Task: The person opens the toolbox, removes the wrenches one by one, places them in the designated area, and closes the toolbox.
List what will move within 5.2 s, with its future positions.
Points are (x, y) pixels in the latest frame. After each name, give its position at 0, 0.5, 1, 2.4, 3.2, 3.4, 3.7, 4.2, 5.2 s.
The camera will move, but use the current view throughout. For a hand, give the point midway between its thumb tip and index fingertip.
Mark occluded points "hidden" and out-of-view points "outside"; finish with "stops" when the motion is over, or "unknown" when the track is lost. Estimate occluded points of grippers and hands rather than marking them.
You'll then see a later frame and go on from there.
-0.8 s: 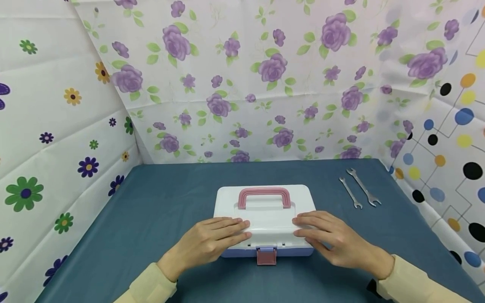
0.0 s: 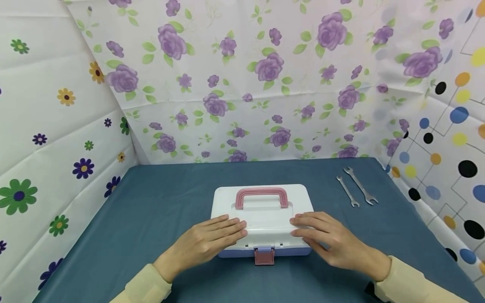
right hand: (294, 234) (294, 235) (279, 259) (256, 276) (255, 281) (255, 282) (254, 284) (255, 272) (259, 259)

